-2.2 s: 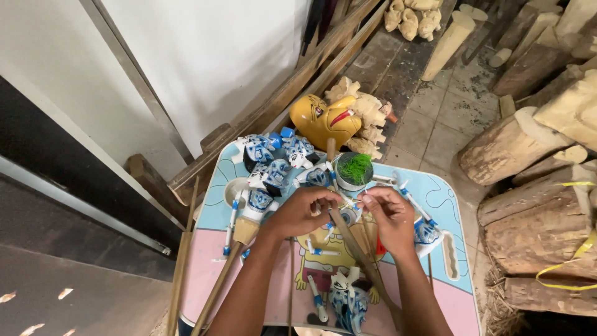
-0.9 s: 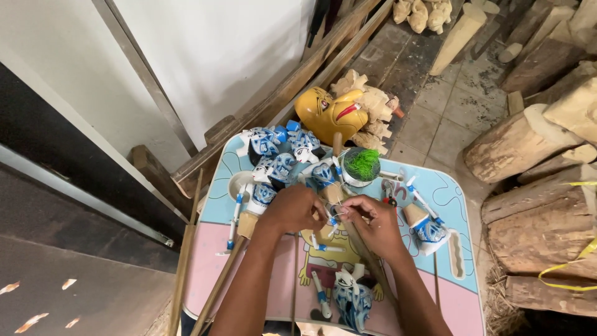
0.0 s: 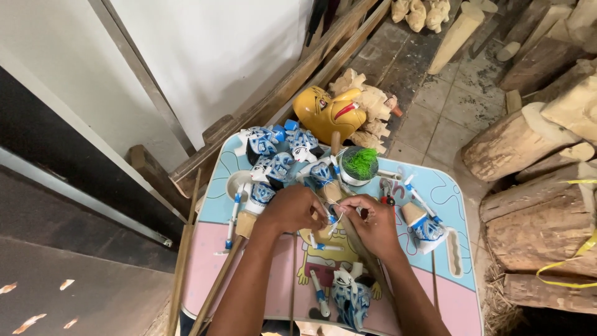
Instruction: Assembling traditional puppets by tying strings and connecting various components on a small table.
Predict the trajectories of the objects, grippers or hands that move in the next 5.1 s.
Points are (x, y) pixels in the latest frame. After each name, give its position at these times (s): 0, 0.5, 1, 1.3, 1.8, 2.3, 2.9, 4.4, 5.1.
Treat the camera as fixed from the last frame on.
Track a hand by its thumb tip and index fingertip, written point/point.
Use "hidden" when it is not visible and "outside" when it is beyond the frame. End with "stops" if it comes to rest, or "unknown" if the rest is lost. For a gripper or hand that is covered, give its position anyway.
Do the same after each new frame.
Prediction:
white string: (338, 214) (337, 214) (342, 212) (342, 208) (342, 212) (341, 213) (338, 217) (350, 201) (345, 202)
left hand: (325, 226)/(327, 219) (326, 225)/(327, 220) (325, 224)/(327, 220) (327, 222)/(333, 216) (328, 219)/(335, 215) (326, 221)/(333, 216) (328, 223)/(329, 217) (325, 197)/(328, 201) (335, 193)/(338, 191)
right hand: (339, 206)/(337, 204) (339, 209)/(337, 206) (351, 202)/(347, 200) (352, 201)/(347, 201) (351, 210)/(353, 205) (351, 215)/(348, 212) (345, 218)/(344, 222) (387, 187)/(384, 183) (359, 196)/(356, 190)

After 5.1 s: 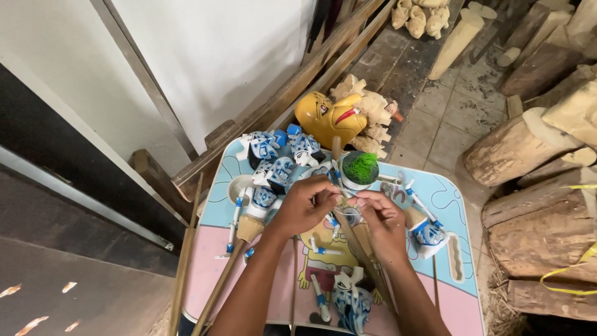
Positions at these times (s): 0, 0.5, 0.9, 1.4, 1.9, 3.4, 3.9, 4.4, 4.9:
left hand: (336, 196)/(339, 194) (344, 200)/(348, 200) (350, 207)/(351, 197) (350, 206)/(351, 199) (347, 200)/(348, 194) (341, 191)/(344, 185) (338, 189)/(340, 187) (341, 197)/(346, 198) (341, 199)/(343, 196)
right hand: (360, 199)/(358, 193) (347, 203)/(347, 204) (353, 202)/(348, 204) (344, 208)/(344, 210) (349, 206)/(347, 207) (353, 196)/(350, 197) (352, 195)/(351, 195) (349, 197)/(347, 194) (346, 199)/(345, 201)

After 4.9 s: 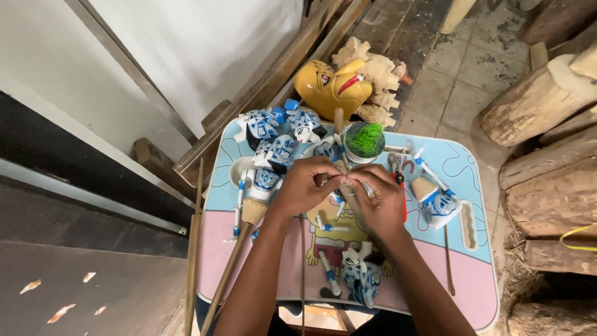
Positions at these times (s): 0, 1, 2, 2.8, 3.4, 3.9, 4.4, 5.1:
white string: (344, 185) (340, 189) (328, 189) (333, 188) (333, 188) (333, 189) (330, 188) (337, 191)
left hand: (342, 177)/(345, 174) (334, 186)/(339, 181) (326, 187)/(326, 188) (332, 191)/(331, 188) (332, 190)/(331, 183) (332, 190)/(332, 184) (323, 185)/(323, 185) (327, 192)/(336, 187)
right hand: (347, 177)/(346, 178) (343, 183)/(342, 182) (333, 185)/(329, 184) (339, 186)/(334, 188) (339, 186)/(335, 187) (338, 189)/(334, 190) (339, 191)/(337, 192) (342, 189)/(340, 190)

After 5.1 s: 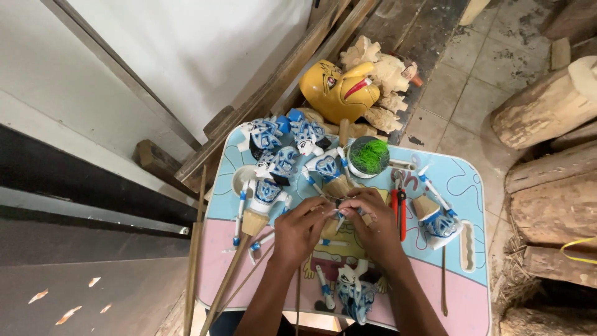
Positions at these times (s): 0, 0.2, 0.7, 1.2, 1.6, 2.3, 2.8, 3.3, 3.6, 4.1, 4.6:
white string: (337, 209) (337, 205) (331, 206) (331, 205) (328, 207) (328, 202) (331, 210) (348, 218) (352, 215) (364, 211) (360, 200)
blue and white puppet arm: (340, 217) (340, 216) (337, 217) (335, 217) (334, 215) (343, 202) (335, 214) (334, 223) (334, 219) (336, 223) (337, 226)
left hand: (327, 209)/(336, 206) (327, 208)/(334, 204) (318, 202)/(320, 200) (317, 205)/(319, 202) (316, 207)/(319, 201) (305, 204)/(315, 197) (319, 211)/(333, 204) (345, 228)/(349, 214) (336, 221)/(344, 210) (370, 224)/(376, 189) (354, 199)/(361, 195)
right hand: (342, 207)/(340, 208) (349, 203)/(343, 200) (351, 220)/(349, 214) (339, 233)/(340, 227) (341, 228)/(342, 228) (382, 208)/(378, 213) (390, 203)/(384, 213) (388, 209)/(383, 218) (416, 206)/(411, 212) (376, 205)/(373, 204) (369, 198)/(366, 198)

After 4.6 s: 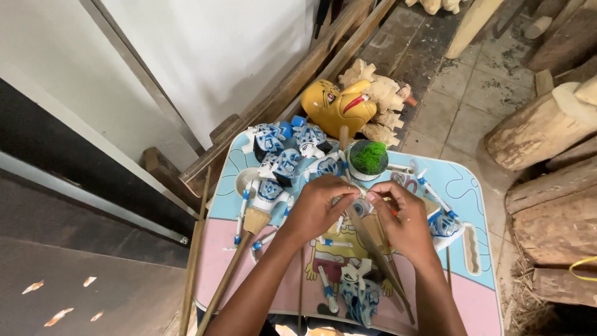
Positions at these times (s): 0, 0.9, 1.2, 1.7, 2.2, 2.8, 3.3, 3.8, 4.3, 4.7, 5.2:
white string: (362, 196) (355, 197) (357, 197) (357, 205) (355, 214) (352, 211) (354, 214) stops
left hand: (355, 194)/(362, 190) (347, 193)/(354, 189) (348, 194)/(354, 190) (354, 198)/(361, 181) (359, 206)/(366, 201) (352, 195)/(357, 197) (358, 201)/(362, 195) (354, 196)/(355, 194) stops
right hand: (370, 194)/(367, 194) (370, 189)/(367, 195) (370, 192)/(365, 200) (363, 197)/(376, 193) (358, 205)/(375, 201) (358, 200)/(356, 199) (360, 203)/(358, 206) (358, 202)/(355, 204) stops

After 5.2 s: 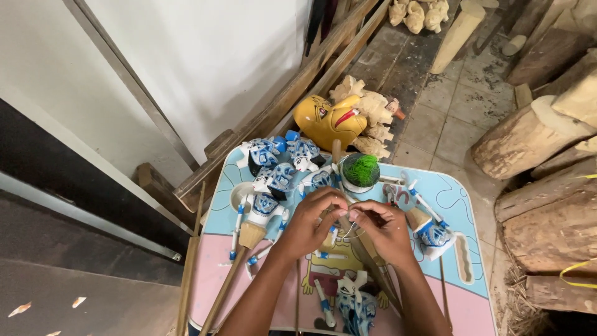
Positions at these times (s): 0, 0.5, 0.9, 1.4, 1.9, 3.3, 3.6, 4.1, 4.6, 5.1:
white string: (350, 225) (348, 222) (339, 212) (345, 228) (342, 215) (344, 226) (344, 227) (345, 228) (345, 227) (343, 222)
thin wooden control stick: (298, 298) (298, 298) (298, 298) (301, 284) (314, 268) (317, 265) (314, 265) (309, 264) stops
left hand: (344, 207)/(349, 210) (345, 208)/(350, 212) (327, 215)/(328, 210) (295, 250)/(288, 258) (330, 213)/(331, 210) (331, 216)/(338, 205) (331, 218)/(339, 206) (333, 218)/(341, 206) stops

